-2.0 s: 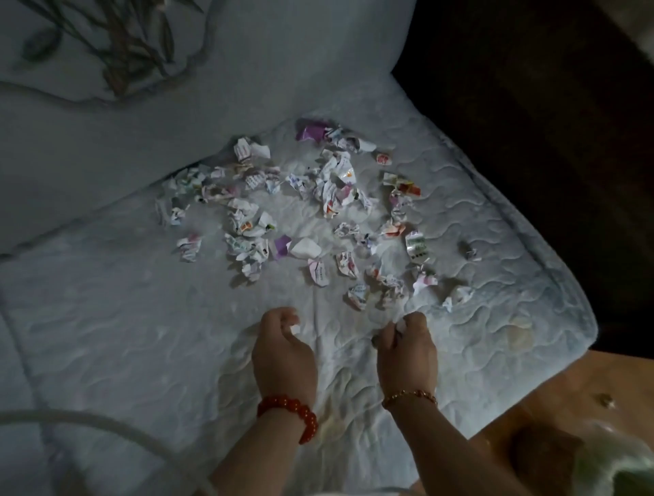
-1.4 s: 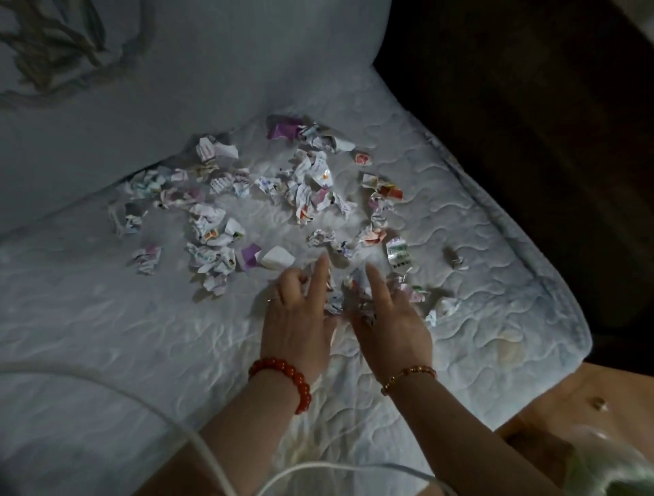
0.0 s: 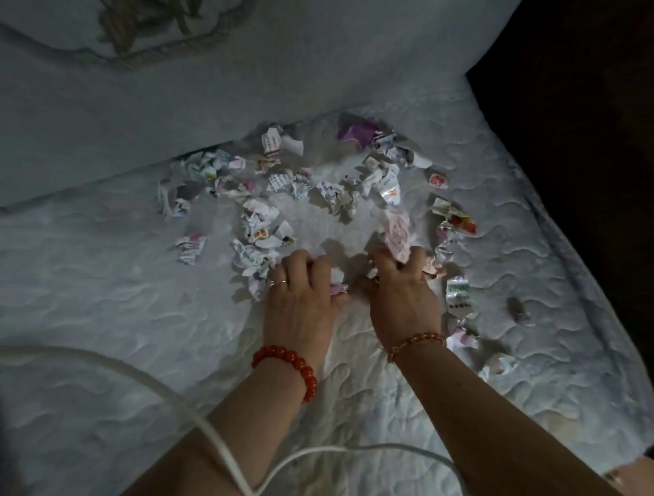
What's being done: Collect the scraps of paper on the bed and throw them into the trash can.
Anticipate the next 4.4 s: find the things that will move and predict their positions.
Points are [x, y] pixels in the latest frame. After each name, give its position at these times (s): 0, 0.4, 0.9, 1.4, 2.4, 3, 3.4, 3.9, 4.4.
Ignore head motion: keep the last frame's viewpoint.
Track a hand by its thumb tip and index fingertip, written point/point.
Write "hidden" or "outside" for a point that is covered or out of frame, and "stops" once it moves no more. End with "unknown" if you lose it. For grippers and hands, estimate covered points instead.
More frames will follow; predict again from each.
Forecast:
bunch of crumpled paper scraps: [327, 281] [312, 286] [186, 257] [193, 263] [223, 209] [236, 220] [201, 214] [178, 187] [208, 182]
bunch of crumpled paper scraps: [388, 261] [375, 267] [281, 261] [269, 265] [269, 233] [271, 241] [282, 210] [264, 184] [259, 200]
left hand: [340, 303]/[323, 272] [322, 304]/[329, 287] [205, 295]/[203, 235] [214, 263]/[203, 257] [234, 239]/[224, 170] [244, 238]/[238, 217] [200, 226]/[201, 186] [210, 184]/[169, 162] [226, 187]/[209, 190]
right hand: [365, 275]/[373, 247] [356, 272]/[361, 270] [246, 285]/[257, 224] [234, 290]/[244, 275] [266, 250]/[268, 191] [262, 242]/[267, 231] [268, 225]/[270, 214] [212, 223]/[245, 152] [239, 232]/[249, 195]

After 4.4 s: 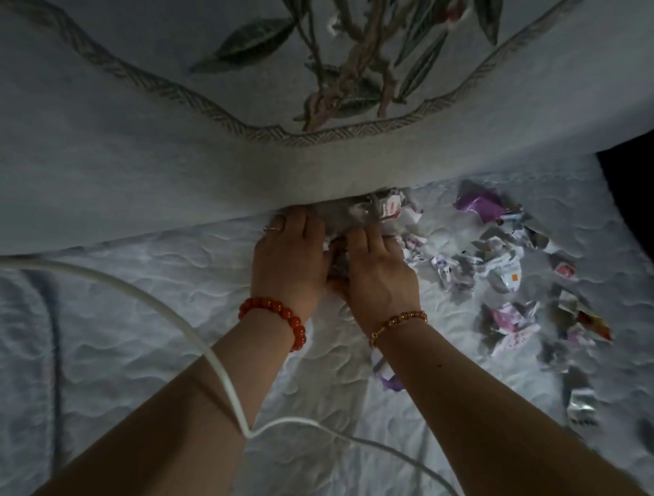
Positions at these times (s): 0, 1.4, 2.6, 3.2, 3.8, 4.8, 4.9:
bunch of crumpled paper scraps: [305, 233] [427, 264] [262, 364] [273, 383] outside outside outside
bunch of crumpled paper scraps: [358, 261] [423, 280] [385, 340] [381, 357] [431, 406] outside outside
left hand: [331, 246]/[307, 244] [400, 283]/[411, 236] [267, 356]/[269, 348] [286, 369]/[273, 356] [379, 487]/[382, 457] outside outside
right hand: [332, 293]/[350, 256] [448, 302]/[476, 229] [387, 373]/[396, 351] [375, 392]/[389, 387] outside outside outside

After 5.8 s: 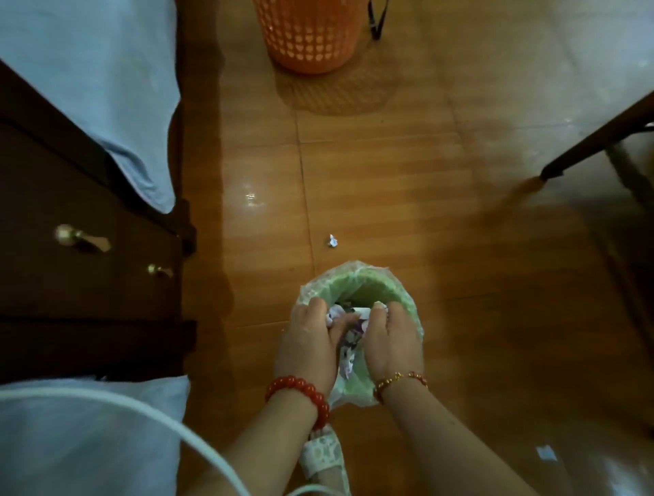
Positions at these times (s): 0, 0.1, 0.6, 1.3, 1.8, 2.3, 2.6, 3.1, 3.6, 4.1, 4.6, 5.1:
bunch of crumpled paper scraps: [334, 315] [345, 313] [365, 311] [350, 318] [241, 406] outside hidden hidden hidden hidden hidden hidden
left hand: [354, 307]/[333, 320] [354, 292]/[342, 316] [360, 317]/[364, 298] [354, 316]/[353, 319] [221, 345]/[228, 338] outside outside outside outside outside outside outside
right hand: [380, 301]/[374, 317] [388, 304]/[379, 311] [377, 321]/[390, 303] [384, 313]/[378, 305] [255, 336]/[258, 324] outside outside outside outside outside outside outside

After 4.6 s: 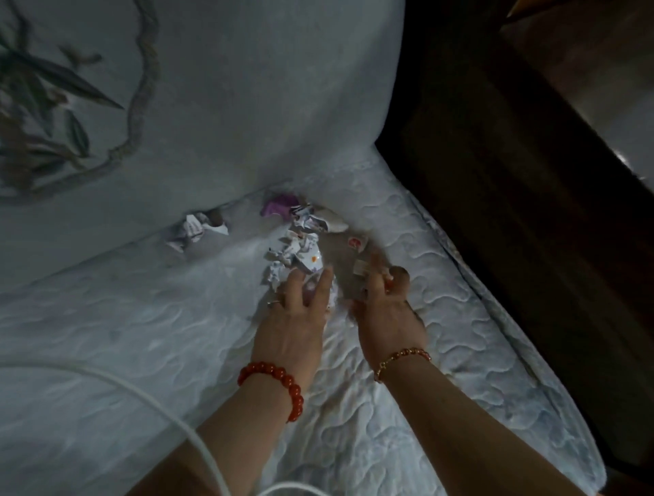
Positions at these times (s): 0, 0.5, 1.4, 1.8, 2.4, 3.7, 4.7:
bunch of pink, purple and white paper scraps: [317, 289] [317, 295] [194, 243] [190, 258] [232, 263] [218, 292] [286, 216]
bunch of colorful printed paper scraps: [373, 281] [357, 296] [197, 230] [205, 246] [268, 243] [329, 248] [330, 235]
left hand: [312, 316]/[326, 259] [327, 312]/[323, 299] [186, 264]/[182, 219] [185, 255]/[180, 245] [234, 259]/[236, 241] [228, 293]/[217, 279] [306, 218]/[280, 189]
right hand: [350, 297]/[374, 246] [344, 294]/[359, 295] [201, 240]/[192, 198] [201, 256]/[205, 242] [259, 246]/[261, 230] [326, 268]/[317, 241] [331, 251]/[334, 187]

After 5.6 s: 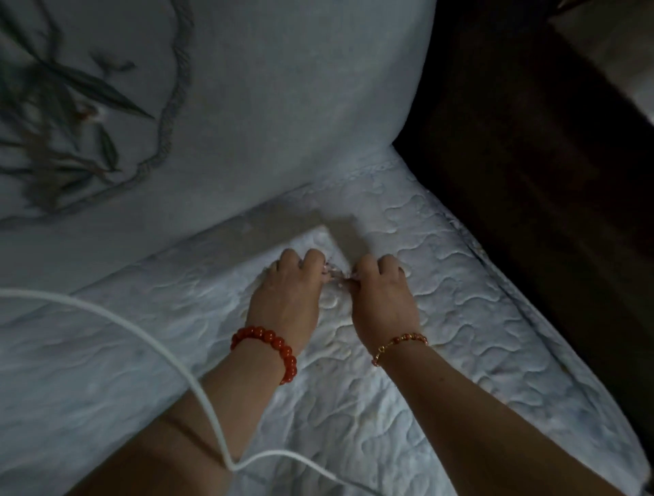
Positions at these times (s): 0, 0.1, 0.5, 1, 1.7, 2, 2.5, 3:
bunch of pink, purple and white paper scraps: [325, 271] [320, 279] [291, 351] [393, 481] outside outside outside outside
bunch of colorful printed paper scraps: [358, 276] [359, 289] [391, 367] outside outside outside outside outside
left hand: [319, 269]/[318, 261] [311, 278]/[308, 268] [277, 346]/[276, 328] [380, 474]/[370, 442] outside outside outside outside
right hand: [348, 275]/[358, 269] [346, 284]/[361, 280] [380, 359]/[394, 355] outside outside outside outside outside

